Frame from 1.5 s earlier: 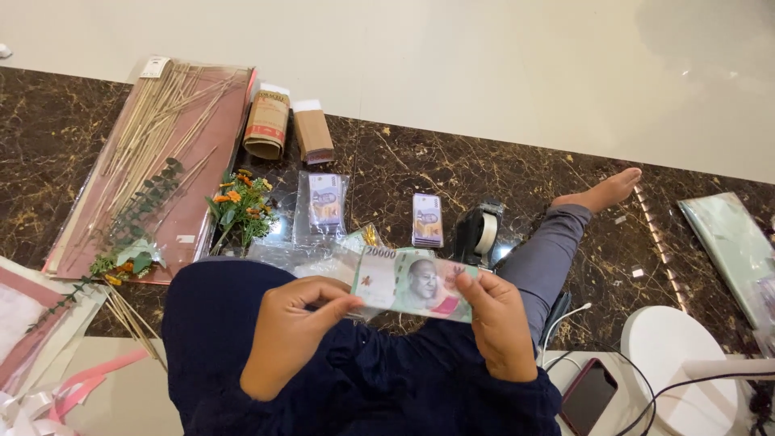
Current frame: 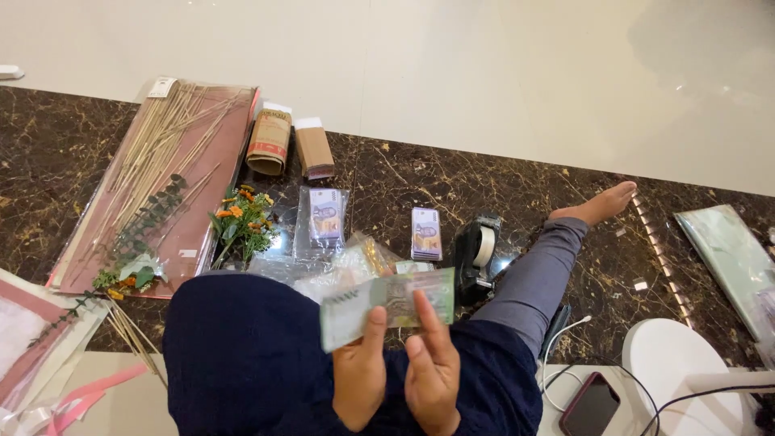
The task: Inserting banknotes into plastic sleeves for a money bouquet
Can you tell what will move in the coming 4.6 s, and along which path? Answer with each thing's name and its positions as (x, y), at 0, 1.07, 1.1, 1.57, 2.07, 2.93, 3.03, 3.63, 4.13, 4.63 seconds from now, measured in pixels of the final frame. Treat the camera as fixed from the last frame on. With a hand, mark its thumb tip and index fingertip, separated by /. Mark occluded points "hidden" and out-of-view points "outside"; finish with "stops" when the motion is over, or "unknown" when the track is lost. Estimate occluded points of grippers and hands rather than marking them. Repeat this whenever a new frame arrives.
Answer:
green 20000 rupiah banknote: (387, 308) (420, 311) (420, 311) (427, 297) (443, 291) (465, 386) (465, 382) (464, 346) (455, 304) (426, 262)
clear plastic sleeve: (385, 308) (342, 269) (345, 265) (356, 294) (360, 292) (367, 289) (369, 286) (363, 280) (359, 280) (401, 319)
left hand: (378, 316)/(381, 301) (375, 306)/(373, 281) (374, 306)/(379, 287) (378, 321)/(381, 312) (354, 300)/(368, 297) (354, 302)/(362, 267) (353, 298)/(359, 263) (351, 292)/(361, 257) (345, 291)/(337, 243) (392, 328)/(379, 265)
right hand: (409, 344)/(416, 299) (444, 317)/(453, 292) (446, 317)/(453, 295) (446, 313)/(456, 289) (482, 315)/(475, 305) (590, 316)/(610, 311) (629, 181)/(636, 191) (497, 362)/(512, 342) (461, 343)/(472, 295) (425, 307)/(445, 256)

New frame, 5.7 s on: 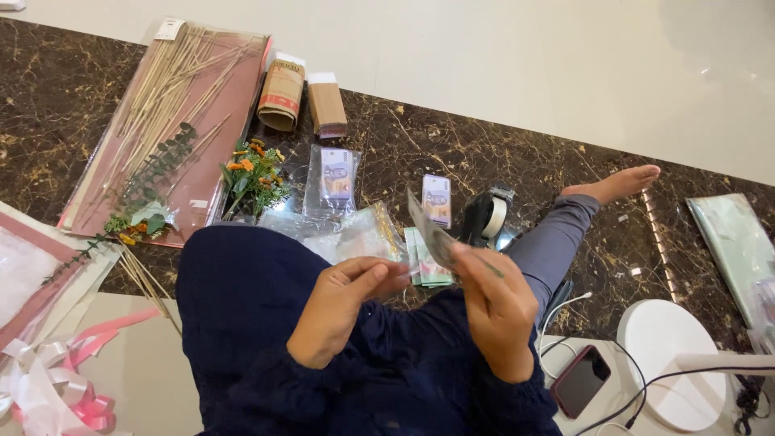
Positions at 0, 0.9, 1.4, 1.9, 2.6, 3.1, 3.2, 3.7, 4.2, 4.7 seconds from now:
green 20000 rupiah banknote: (446, 245) (439, 279) (418, 289) (411, 284) (397, 264) (397, 266) (392, 263) (376, 258) (357, 249) (355, 248)
clear plastic sleeve: (369, 246) (356, 243) (351, 248) (356, 249) (350, 247) (344, 245) (331, 242) (328, 241) (335, 241) (338, 241)
left hand: (383, 273)/(396, 267) (361, 261)/(386, 250) (366, 264)/(383, 251) (383, 274)/(391, 267) (367, 261)/(377, 258) (383, 271)/(388, 259) (379, 269)/(385, 257) (380, 268)/(383, 256) (388, 272)/(394, 262) (394, 275)/(400, 268)
right hand: (456, 271)/(457, 253) (448, 301)/(452, 287) (432, 310)/(435, 298) (432, 308)/(435, 291) (432, 293)/(434, 278) (430, 293)/(431, 273) (434, 292)/(437, 277) (428, 291)/(433, 272) (414, 290)/(419, 274) (415, 289)/(420, 274)

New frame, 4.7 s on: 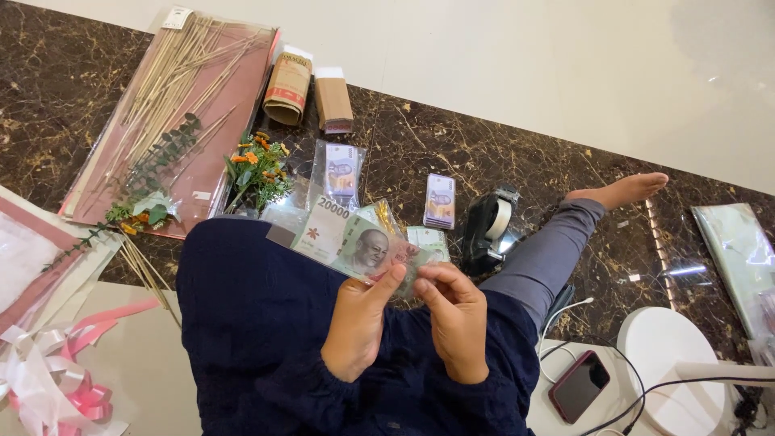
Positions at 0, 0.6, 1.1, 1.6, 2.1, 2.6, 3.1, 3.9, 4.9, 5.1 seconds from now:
green 20000 rupiah banknote: (360, 245) (388, 265) (401, 274) (407, 279) (408, 282) (405, 280) (406, 280) (404, 281) (403, 272) (403, 267)
clear plastic sleeve: (343, 237) (372, 260) (388, 270) (397, 275) (401, 280) (399, 277) (401, 278) (400, 278) (402, 272) (402, 267)
left hand: (398, 273)/(405, 266) (393, 275)/(396, 254) (389, 272)/(399, 252) (391, 273)/(403, 261) (398, 278)/(405, 262) (400, 278)/(407, 257) (401, 281)/(410, 261) (402, 281)/(410, 262) (400, 293)/(408, 269) (404, 294)/(406, 264)
right hand: (419, 288)/(425, 272) (437, 291)/(439, 296) (434, 296)/(436, 280) (437, 297)/(436, 288) (436, 298)/(440, 289) (433, 300)/(439, 294) (426, 305)/(429, 298) (424, 307)/(431, 301) (432, 296)/(435, 284) (431, 297)/(440, 294)

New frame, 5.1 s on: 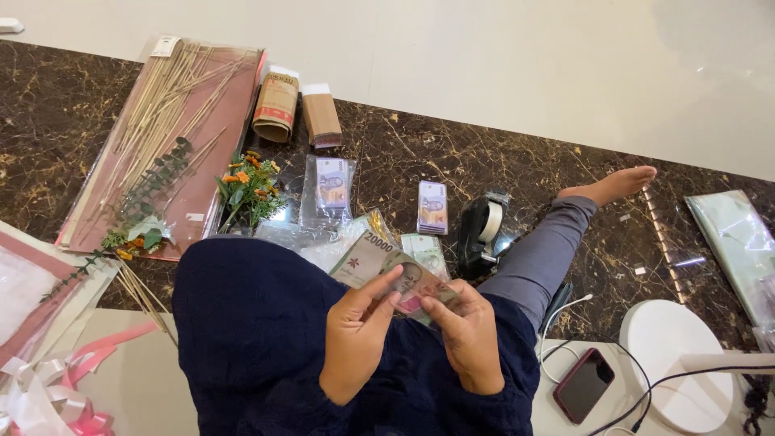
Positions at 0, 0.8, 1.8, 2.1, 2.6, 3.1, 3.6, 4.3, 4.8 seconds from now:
green 20000 rupiah banknote: (397, 275) (378, 260) (415, 265) (408, 264) (413, 253) (422, 235) (397, 261) (412, 278) (413, 288)
clear plastic sleeve: (396, 275) (378, 260) (415, 263) (411, 262) (413, 253) (422, 240) (397, 261) (412, 278) (413, 286)
left hand: (398, 302)/(399, 272) (397, 299)/(378, 247) (391, 298)/(387, 272) (380, 296)/(372, 269) (393, 298)/(387, 258) (394, 285)/(385, 245) (394, 288)/(390, 246) (400, 280)/(405, 268) (400, 294)/(404, 270)
right hand: (427, 303)/(435, 300) (443, 294)/(430, 268) (418, 301)/(407, 270) (447, 273)/(442, 265) (442, 277)/(441, 264) (398, 298)/(404, 278) (419, 293)/(415, 281) (423, 285)/(425, 271) (427, 295)/(427, 273)

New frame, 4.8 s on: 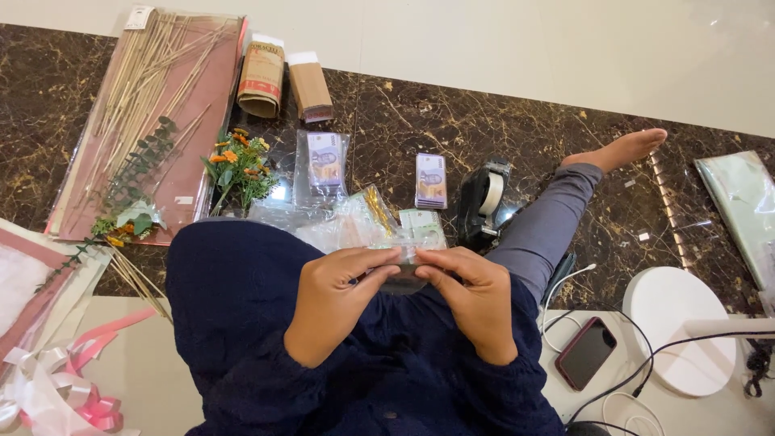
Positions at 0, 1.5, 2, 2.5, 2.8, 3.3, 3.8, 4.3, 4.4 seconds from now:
green 20000 rupiah banknote: (406, 269) (401, 291) (401, 285) (401, 278) (404, 273) (399, 254) (402, 215) (420, 214) (426, 217)
clear plastic sleeve: (406, 266) (401, 289) (401, 283) (401, 276) (404, 271) (399, 254) (402, 218) (417, 215) (424, 218)
left hand: (392, 275)/(395, 250) (394, 274)/(403, 233) (397, 278)/(400, 250) (393, 276)/(395, 255) (391, 278)/(395, 259) (390, 271)/(390, 264) (394, 279)/(389, 259) (397, 278)/(397, 262) (401, 281)/(403, 264)
right hand: (420, 275)/(420, 252) (413, 267)/(427, 241) (423, 274)/(420, 252) (424, 274)/(423, 256) (427, 275)/(424, 259) (426, 270)/(425, 260) (425, 274)/(426, 264) (415, 281)/(433, 229) (416, 273)/(415, 243)

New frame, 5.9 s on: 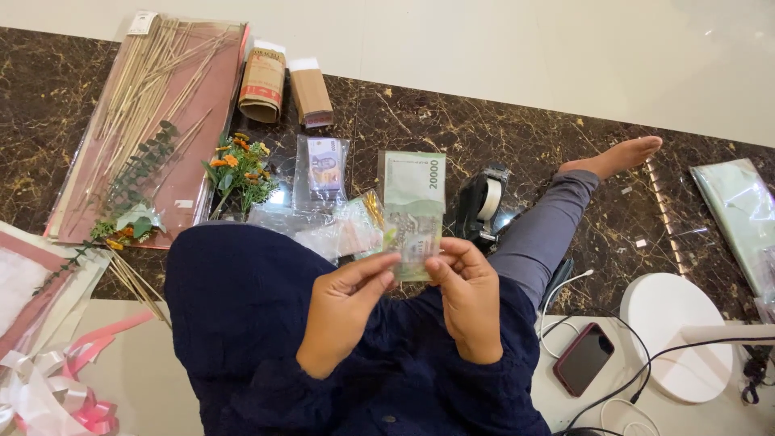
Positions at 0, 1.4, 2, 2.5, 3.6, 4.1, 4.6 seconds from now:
green 20000 rupiah banknote: (413, 216) (435, 228) (399, 275) (414, 241) (371, 266) (355, 276) (388, 239)
clear plastic sleeve: (411, 217) (433, 230) (399, 272) (414, 241) (373, 265) (357, 273) (388, 239)
left hand: (387, 281)/(395, 259) (389, 287)/(400, 267) (350, 279)/(363, 248) (357, 274)/(363, 234) (353, 246)/(371, 236) (311, 240)/(325, 221) (391, 276)/(387, 277)
right hand: (431, 265)/(435, 247) (421, 279)/(411, 262) (441, 288)/(434, 275) (444, 276)/(453, 234) (402, 289)/(411, 268) (377, 298)/(385, 292) (401, 267)/(407, 264)

